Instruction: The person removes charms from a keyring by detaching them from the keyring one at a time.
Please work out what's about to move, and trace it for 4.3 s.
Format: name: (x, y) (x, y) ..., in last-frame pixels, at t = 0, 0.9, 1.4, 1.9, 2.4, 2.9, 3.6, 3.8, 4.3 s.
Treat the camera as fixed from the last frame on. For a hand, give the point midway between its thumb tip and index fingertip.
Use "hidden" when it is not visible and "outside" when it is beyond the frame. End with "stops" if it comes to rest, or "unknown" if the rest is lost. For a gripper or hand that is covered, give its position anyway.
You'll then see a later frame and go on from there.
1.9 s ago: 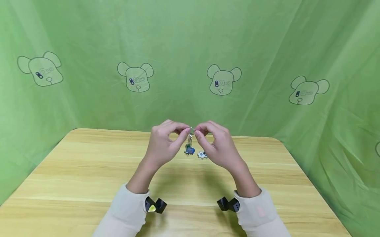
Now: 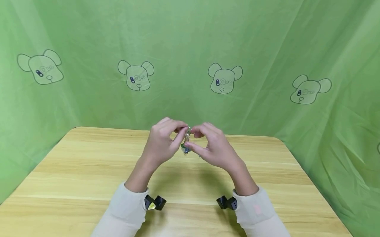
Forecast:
blue elephant charm: (186, 150) (191, 144) (192, 143) (191, 143) (194, 145) (194, 148) (198, 144) stops
left hand: (196, 128) (194, 126) (193, 127) (193, 128) (197, 130) (198, 131) (201, 132) stops
right hand: (197, 140) (201, 135) (204, 130) (205, 130) (208, 130) (206, 131) (208, 129) (211, 127) (211, 127)

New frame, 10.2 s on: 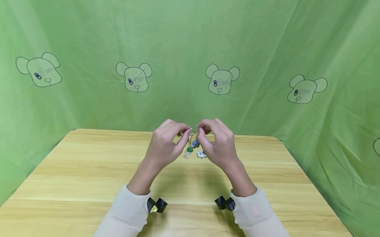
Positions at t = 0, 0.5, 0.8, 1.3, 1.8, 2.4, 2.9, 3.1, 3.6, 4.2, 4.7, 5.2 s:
keyring with key and green charm: (190, 140) (188, 139) (188, 138) (187, 138) (181, 135) (183, 136) (184, 136) (182, 135) stops
blue elephant charm: (195, 144) (195, 143) (195, 144) (193, 144) (194, 142) (190, 150) (185, 164) (183, 163) (184, 160) stops
left hand: (199, 130) (197, 130) (197, 129) (195, 129) (189, 125) stops
right hand: (210, 127) (210, 127) (209, 128) (209, 128) (210, 127) (200, 138) (196, 152) (194, 151) (194, 146) (196, 143) (199, 132) (199, 129)

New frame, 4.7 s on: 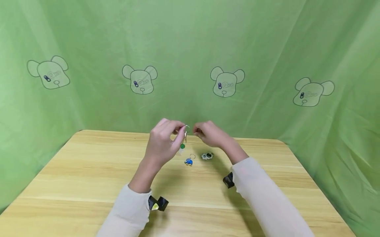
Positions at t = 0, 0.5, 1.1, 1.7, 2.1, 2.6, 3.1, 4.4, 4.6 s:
keyring with key and green charm: (185, 137) (184, 137) (186, 138) (193, 138) (195, 141) (195, 143) (196, 145) (193, 141) (194, 140)
left hand: (194, 127) (193, 127) (195, 129) (195, 130) (200, 136) (200, 137) (203, 137) (199, 132) (200, 130)
right hand: (203, 134) (203, 132) (201, 133) (206, 133) (207, 135) (208, 137) (211, 136) (205, 135) (206, 134)

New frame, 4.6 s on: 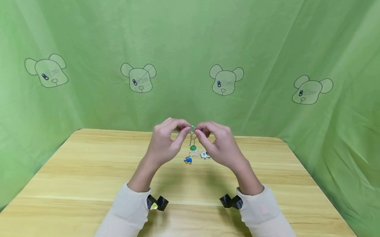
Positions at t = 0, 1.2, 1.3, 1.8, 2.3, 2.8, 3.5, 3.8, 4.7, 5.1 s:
right hand: (205, 132) (198, 137) (197, 137) (199, 136) (205, 133) (207, 132) (209, 133) (210, 136) (211, 133) (213, 135)

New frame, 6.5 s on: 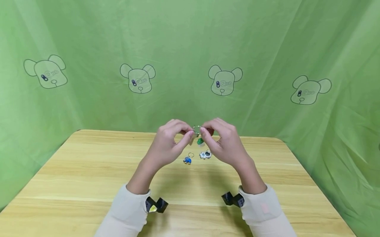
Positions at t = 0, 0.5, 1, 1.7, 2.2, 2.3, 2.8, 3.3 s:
left hand: (202, 134) (202, 134) (203, 136) (199, 127) (200, 129) (200, 129) (198, 128) (196, 126)

